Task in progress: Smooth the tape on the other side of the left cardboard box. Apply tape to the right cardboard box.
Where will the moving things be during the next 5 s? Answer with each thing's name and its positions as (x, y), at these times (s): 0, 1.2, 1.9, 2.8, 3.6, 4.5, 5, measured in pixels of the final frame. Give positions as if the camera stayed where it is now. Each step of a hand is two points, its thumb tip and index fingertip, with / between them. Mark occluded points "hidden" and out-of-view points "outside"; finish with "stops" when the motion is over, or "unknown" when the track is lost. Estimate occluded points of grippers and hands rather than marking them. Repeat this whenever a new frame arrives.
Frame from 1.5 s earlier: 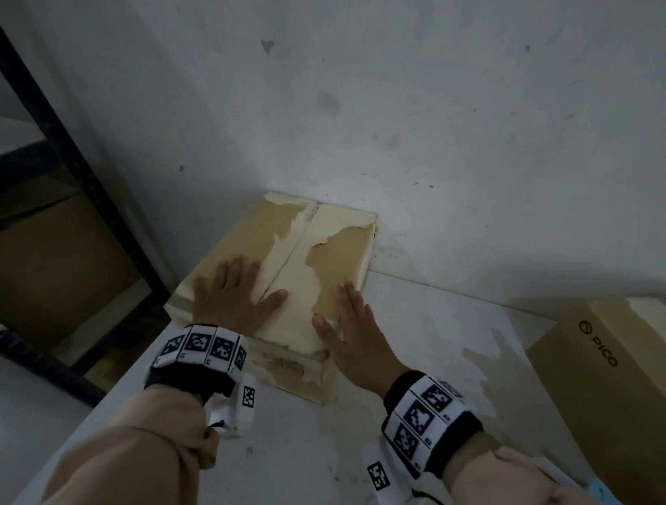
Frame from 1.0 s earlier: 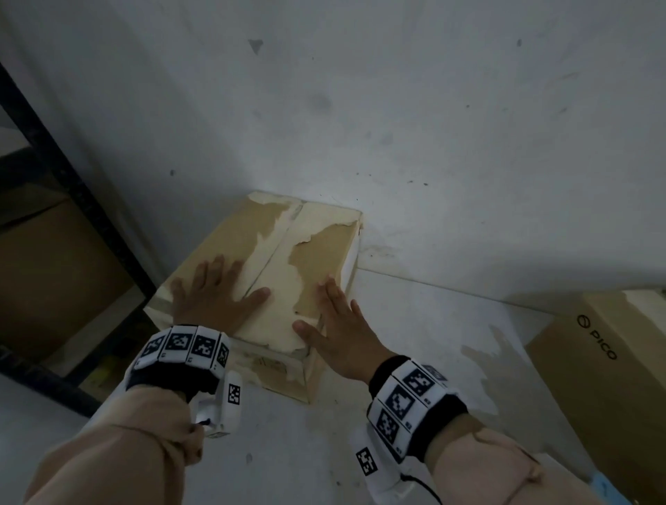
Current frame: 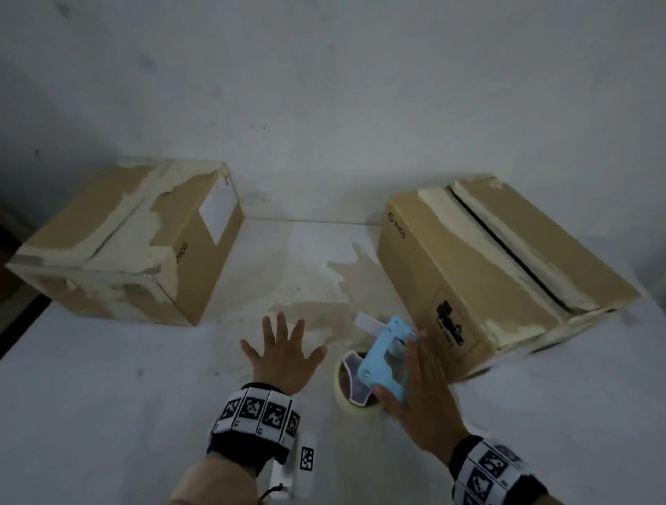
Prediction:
blue and white tape dispenser with clear tape roll: (379, 361) (586, 268) outside (575, 159) (571, 186) (543, 212) (536, 243)
cardboard box with dark gap along top seam: (494, 273) (494, 273) (498, 276) (520, 342) (531, 327) stops
left hand: (325, 343)/(301, 315) (423, 289)/(393, 267) (462, 196)/(413, 166) (453, 306)/(397, 284) (456, 216)/(469, 223) (427, 235)/(435, 244) (416, 239)/(410, 252)
right hand: (372, 381)/(402, 330) (624, 323)/(570, 303) outside/(638, 209) (638, 186)/(560, 184) (622, 215)/(567, 205) (593, 254)/(570, 219) (587, 300)/(571, 255)

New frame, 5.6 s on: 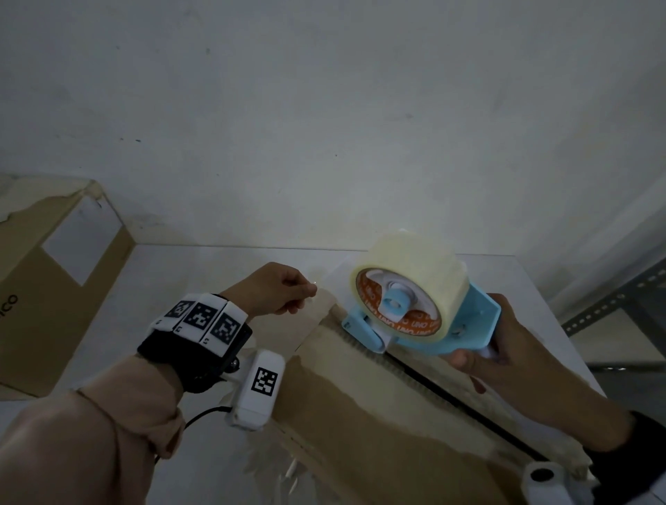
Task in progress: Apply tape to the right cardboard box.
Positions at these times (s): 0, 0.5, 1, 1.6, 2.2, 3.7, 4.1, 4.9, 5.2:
blue and white tape dispenser with clear tape roll: (413, 302) (408, 307) (409, 306) (412, 304) (409, 309) (408, 327) (450, 362) (453, 354) (575, 441)
cardboard box with dark gap along top seam: (411, 419) (411, 419) (411, 419) (411, 419) (411, 419) (411, 419) (412, 472) (375, 400) (370, 380)
left hand: (316, 284)/(313, 296) (317, 300)/(312, 307) (320, 324)/(317, 340) (342, 341)/(335, 305) (345, 366)/(336, 315) (312, 315)/(322, 283) (363, 359)/(363, 324) (338, 324)/(334, 293) (337, 323)/(333, 293)
right hand: (460, 371)/(458, 315) (459, 373)/(451, 313) (449, 364)/(445, 311) (442, 367)/(454, 317) (440, 364)/(453, 322) (426, 390)/(455, 337) (488, 453)/(493, 366) (476, 432)/(490, 359) outside/(605, 446)

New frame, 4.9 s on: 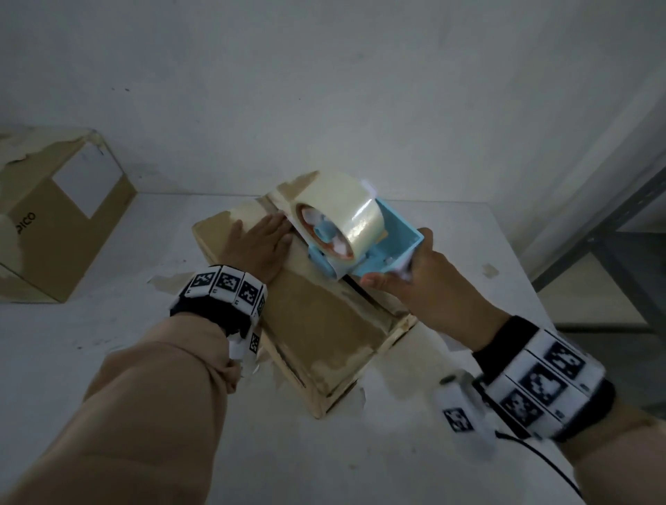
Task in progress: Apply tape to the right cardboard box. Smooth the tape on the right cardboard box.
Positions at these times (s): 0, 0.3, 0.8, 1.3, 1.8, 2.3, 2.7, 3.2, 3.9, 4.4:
blue and white tape dispenser with clear tape roll: (352, 227) (437, 283) (440, 290) (476, 324) (481, 343) (478, 353) (484, 390) (498, 361) (462, 348) (469, 332)
cardboard box with dark gap along top seam: (310, 286) (312, 278) (316, 266) stops
left hand: (287, 233)/(289, 213) (288, 234)/(289, 214) (363, 308)/(363, 276) (359, 300)/(362, 270) (360, 300)/(362, 271) (362, 301)/(362, 271) (361, 301)/(364, 271) (412, 311)/(369, 266) (399, 325)/(383, 272) (329, 279)/(331, 248)
right hand: (355, 274)/(392, 240) (454, 352)/(470, 296) (455, 358)/(475, 307) (473, 389)/(510, 346) (492, 413)/(507, 355) (490, 422)/(510, 360) (503, 460)/(514, 396) (477, 403)/(518, 372) (461, 410)/(483, 373) (358, 303)/(362, 284)

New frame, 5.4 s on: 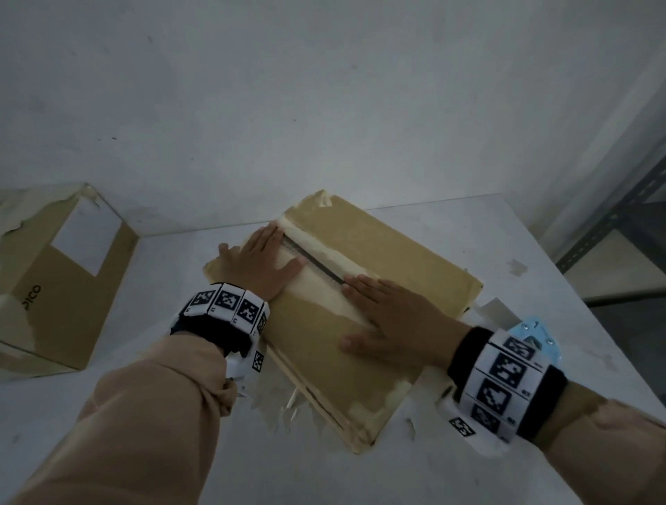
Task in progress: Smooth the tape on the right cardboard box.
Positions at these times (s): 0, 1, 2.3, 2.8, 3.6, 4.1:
cardboard box with dark gap along top seam: (341, 300) (341, 300) (341, 300) (341, 300) (331, 286) (323, 281)
left hand: (303, 255)/(279, 225) (380, 350)/(373, 298) (298, 256)/(290, 231) (349, 307)/(347, 271) (363, 348)/(331, 298) (324, 367)/(312, 293)
right hand: (340, 346)/(340, 280) (394, 379)/(385, 332) (376, 369)/(370, 324) (372, 366)/(367, 323) (361, 343)/(360, 284) (335, 332)/(351, 317)

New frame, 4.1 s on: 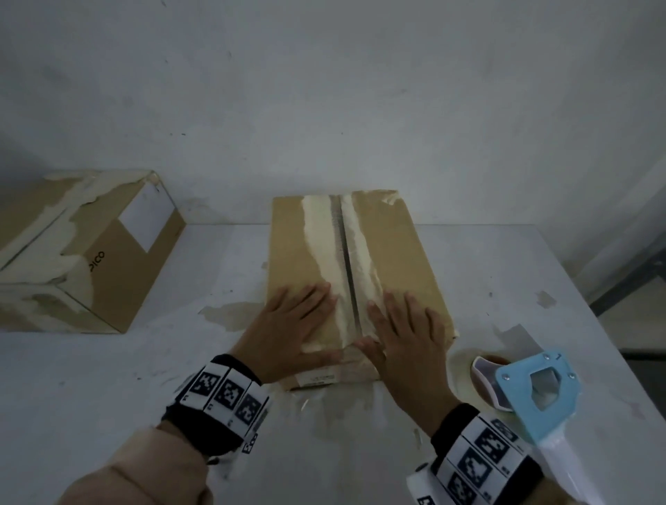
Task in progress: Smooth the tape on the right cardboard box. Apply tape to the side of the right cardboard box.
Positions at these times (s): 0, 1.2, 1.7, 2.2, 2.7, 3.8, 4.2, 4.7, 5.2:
blue and white tape dispenser with clear tape roll: (529, 386) (529, 386) (529, 386) (529, 386) (559, 317) (387, 258) (371, 258) (370, 254) (376, 262)
cardboard box with dark gap along top seam: (352, 281) (357, 291) (347, 313) stops
left hand: (345, 357)/(340, 291) (341, 346)/(342, 330) (347, 345)/(342, 325) (348, 346)/(344, 324) (354, 330)/(348, 325) (292, 275)/(318, 272) (301, 291)/(323, 299) (294, 287)/(312, 294) (313, 303)/(319, 302)
right hand: (357, 329)/(373, 320) (421, 372)/(402, 350) (556, 458)/(558, 430) (519, 470)/(562, 433) (555, 406)/(589, 371) (382, 323)/(385, 305) (365, 316)/(365, 276) (360, 321)/(368, 297) (357, 327)/(377, 282)

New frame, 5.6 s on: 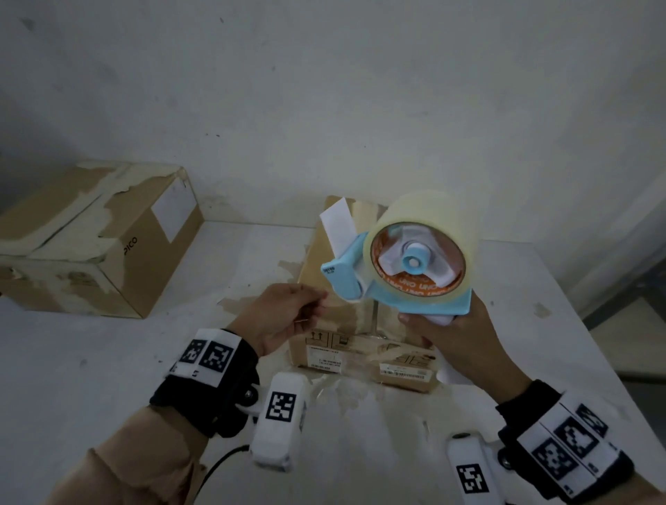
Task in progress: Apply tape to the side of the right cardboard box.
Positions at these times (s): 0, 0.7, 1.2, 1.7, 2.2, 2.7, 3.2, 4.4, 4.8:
blue and white tape dispenser with clear tape roll: (414, 260) (425, 257) (427, 257) (411, 276) (413, 265) (382, 278) (401, 287) (400, 290) (392, 293)
left hand: (323, 290)/(331, 296) (309, 268)/(314, 276) (313, 268)/(317, 280) (304, 282)/(309, 289) (299, 264)/(299, 280) (280, 285)/(281, 300) (272, 290)/(272, 307) (279, 313)/(282, 327) (306, 300)/(303, 321)
right hand: (401, 313)/(412, 301) (406, 323)/(417, 311) (422, 318)/(421, 310) (415, 343)/(420, 332) (419, 326)/(419, 311) (400, 336)/(394, 307) (433, 354)/(416, 307) (417, 344)/(418, 326) (409, 342)/(410, 317)

